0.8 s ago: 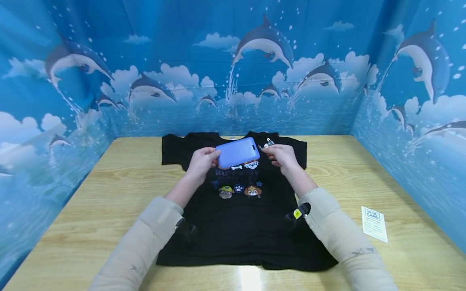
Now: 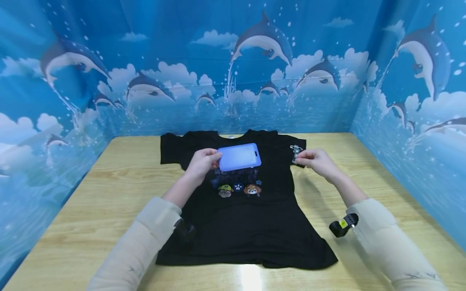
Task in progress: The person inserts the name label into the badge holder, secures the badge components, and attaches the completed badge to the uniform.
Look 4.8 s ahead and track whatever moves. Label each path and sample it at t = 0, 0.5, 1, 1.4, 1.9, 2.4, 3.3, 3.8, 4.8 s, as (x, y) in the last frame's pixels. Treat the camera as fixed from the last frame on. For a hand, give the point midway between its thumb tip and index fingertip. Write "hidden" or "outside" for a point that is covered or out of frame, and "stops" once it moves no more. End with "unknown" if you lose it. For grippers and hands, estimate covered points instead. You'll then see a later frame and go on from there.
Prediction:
blue badge holder frame with clear window: (239, 157) (241, 161) (242, 164) (241, 164) stops
blue badge holder back plate: (239, 157) (241, 161) (242, 164) (241, 164) stops
metal badge clip: (296, 152) (300, 174) (299, 184) (299, 187) (299, 187) (299, 187) (299, 187) hidden hidden
right hand: (295, 161) (304, 182) (304, 192) (304, 195) (305, 185) (302, 168) (274, 158) (254, 166) (252, 168)

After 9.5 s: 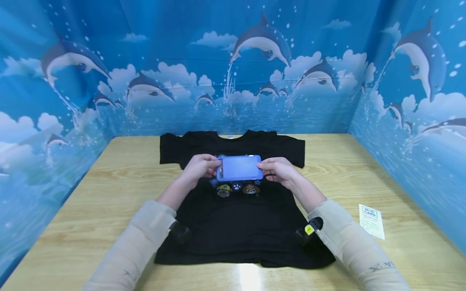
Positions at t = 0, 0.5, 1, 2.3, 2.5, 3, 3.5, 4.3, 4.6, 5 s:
blue badge holder back plate: (242, 168) (244, 168) (246, 168) (249, 168) (249, 169) (252, 169) (254, 169) (258, 169) (260, 169) (263, 168)
right hand: (257, 166) (259, 166) (260, 166) (264, 167) (265, 167) (267, 167) (269, 167) (273, 167) (275, 167) (278, 167)

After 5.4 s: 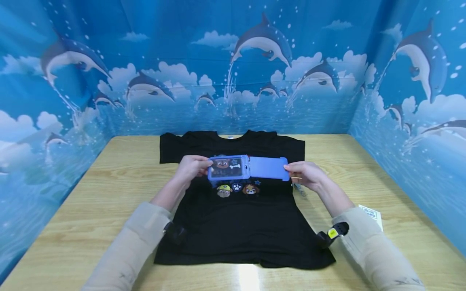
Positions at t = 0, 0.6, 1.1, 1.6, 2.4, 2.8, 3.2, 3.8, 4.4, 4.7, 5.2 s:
blue badge holder frame with clear window: (229, 167) (231, 168) (232, 169) (232, 170) (232, 172) (232, 172) (233, 173) stops
blue badge holder back plate: (269, 168) (277, 181) (279, 192) (278, 194) stops
left hand: (211, 162) (213, 163) (215, 163) (215, 164) (215, 165) (215, 166) (216, 166) stops
right hand: (284, 168) (291, 180) (292, 189) (292, 195) (295, 188) (301, 180) (314, 174) (343, 179) (370, 196) unknown

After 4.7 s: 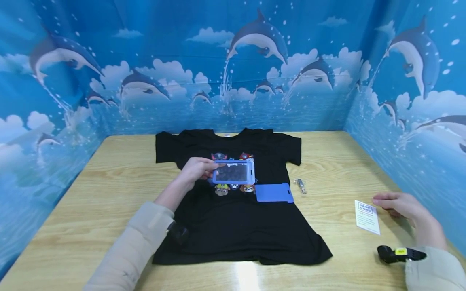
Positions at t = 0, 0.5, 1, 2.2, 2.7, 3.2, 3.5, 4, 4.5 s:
white printed name card: (367, 217) (367, 216) (364, 211) (365, 212) (366, 212) (360, 205) (356, 201) (347, 182) (341, 172)

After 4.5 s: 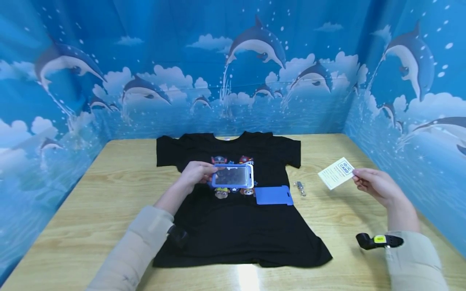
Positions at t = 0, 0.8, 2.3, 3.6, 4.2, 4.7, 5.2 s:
white printed name card: (336, 174) (319, 164) (277, 153) (254, 164) (251, 163) (246, 165) (240, 166)
right hand: (353, 173) (333, 168) (293, 157) (268, 164) (264, 164) (258, 168) (253, 170)

